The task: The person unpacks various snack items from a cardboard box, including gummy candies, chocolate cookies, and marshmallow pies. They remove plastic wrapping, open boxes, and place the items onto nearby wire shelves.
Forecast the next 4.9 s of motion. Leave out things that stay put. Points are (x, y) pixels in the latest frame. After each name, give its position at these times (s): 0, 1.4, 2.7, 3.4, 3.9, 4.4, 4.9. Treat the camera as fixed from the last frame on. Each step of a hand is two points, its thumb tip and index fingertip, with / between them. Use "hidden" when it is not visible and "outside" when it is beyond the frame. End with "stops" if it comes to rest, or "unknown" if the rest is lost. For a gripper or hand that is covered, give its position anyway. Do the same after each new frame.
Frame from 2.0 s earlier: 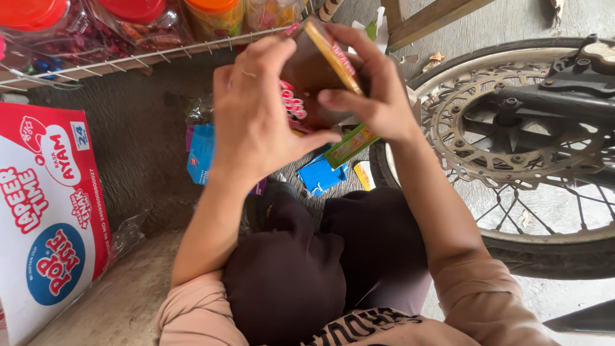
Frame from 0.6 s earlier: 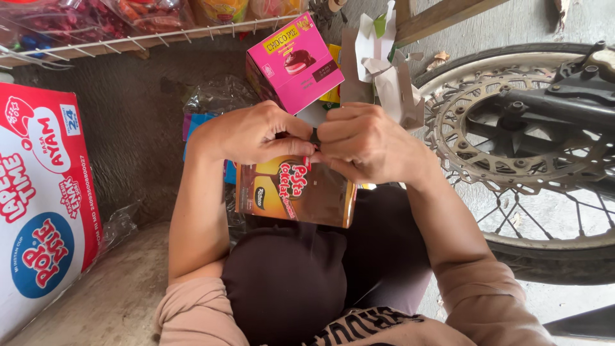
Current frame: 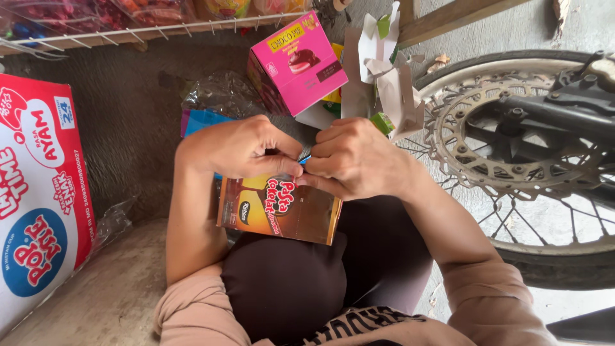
brown Pasta Cokelat snack box: (282, 205) (279, 199) (276, 193) (296, 190) (307, 171) (307, 174) (323, 172)
torn cardboard box lid: hidden hidden (353, 208) (367, 190) (378, 148) (374, 147) (398, 134)
left hand: (298, 175)/(298, 174) (292, 165)/(278, 164) (289, 160)/(276, 160) (295, 175)/(314, 156) (312, 142)/(303, 152) (320, 143)/(320, 154) (335, 139)/(334, 148)
right hand: (301, 187)/(330, 175) (312, 209)/(316, 180) (334, 237)/(337, 222) (400, 212)/(399, 197) (379, 183)/(383, 173) (347, 207)/(346, 197) (366, 188)/(378, 180)

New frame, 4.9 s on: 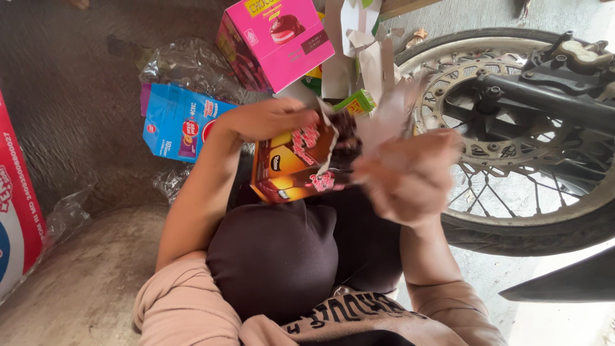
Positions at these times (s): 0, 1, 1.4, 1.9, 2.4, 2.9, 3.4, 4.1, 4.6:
brown Pasta Cokelat snack box: (303, 156) (309, 115) (297, 111) (285, 116) (287, 108) (281, 101) (270, 86) (271, 152) (271, 170)
torn cardboard box lid: (389, 117) (394, 74) (361, 70) (349, 95) (353, 55) (358, 42) (329, 14) (342, 118) (358, 162)
left hand: (316, 120)/(313, 130) (309, 111)/(292, 88) (289, 99)/(275, 77) (264, 96)/(266, 84) (259, 80)/(271, 67) (254, 61)/(269, 66) (242, 49)/(250, 45) (279, 130)/(271, 116) (282, 139)/(282, 143)
right hand: (354, 174)/(368, 166) (380, 117)/(378, 98) (370, 116)/(363, 108) (359, 132)/(352, 122) (356, 126)/(361, 117) (353, 118)/(366, 120) (421, 68)/(435, 54) (340, 130)/(323, 88) (334, 158)/(334, 136)

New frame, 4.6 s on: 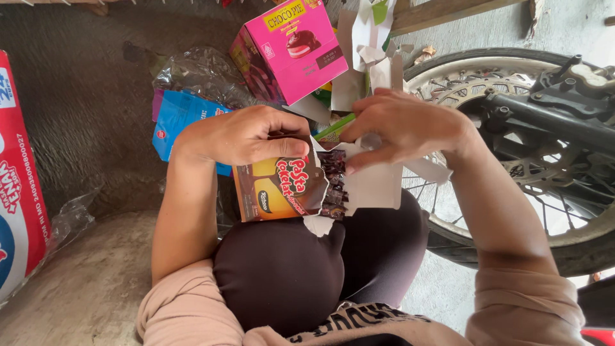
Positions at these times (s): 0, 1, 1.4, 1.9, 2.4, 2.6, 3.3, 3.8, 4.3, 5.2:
brown Pasta Cokelat snack box: (288, 181) (288, 167) (289, 163) (296, 152) (271, 98) (283, 103) (287, 77) (290, 73) (301, 78) (291, 63)
torn cardboard box lid: (375, 178) (369, 174) (365, 147) (391, 150) (496, 63) (432, 57) hidden hidden hidden (376, 52)
crumpled white paper scrap: hidden hidden hidden hidden hidden hidden hidden hidden (381, 130) (399, 97)
left hand: (303, 151)/(301, 155) (283, 128)/(303, 124) (286, 128)/(296, 130) (269, 159)/(284, 104) (264, 125)/(249, 68) (270, 128)/(257, 72) (266, 94)/(239, 36) (276, 72)/(265, 40) (288, 84)/(277, 40) (282, 70)/(260, 43)
right hand: (352, 172)/(352, 150) (350, 163)/(352, 152) (358, 146)/(363, 143) (372, 141)/(399, 125) (460, 38)/(500, 23) (413, 64)/(429, 18) (338, 73)/(356, 96) (344, 57)/(370, 84) (362, 97)/(367, 110) (384, 116)/(404, 107)

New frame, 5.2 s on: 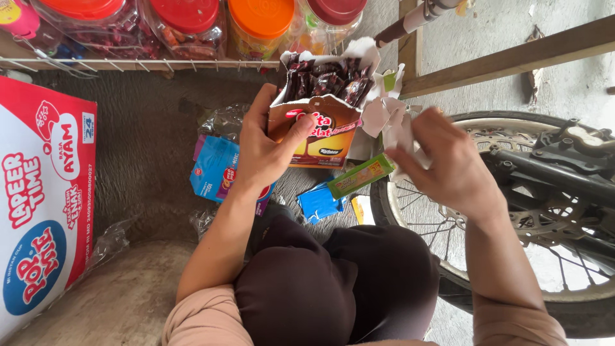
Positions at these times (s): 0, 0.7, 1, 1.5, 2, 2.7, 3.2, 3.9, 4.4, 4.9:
brown Pasta Cokelat snack box: (317, 113) (313, 106) (312, 89) (298, 97) (304, 108) (326, 82) (317, 73) outside hidden hidden
crumpled white paper scrap: (408, 144) (432, 101) (296, 95) (358, 95) (367, 120) (362, 97) (355, 93) hidden hidden hidden
left hand: (309, 118)/(293, 97) (292, 110)/(285, 105) (281, 110)/(275, 95) (259, 111)/(246, 78) (272, 107)/(273, 79) (333, 145)/(309, 92) (329, 123)/(290, 77) outside outside outside
right hand: (395, 159)/(413, 153) (430, 108)/(453, 98) (316, 165)/(302, 154) (374, 110)/(367, 93) (365, 127)/(347, 105) (354, 118)/(357, 81) (366, 115)/(361, 69) outside outside outside

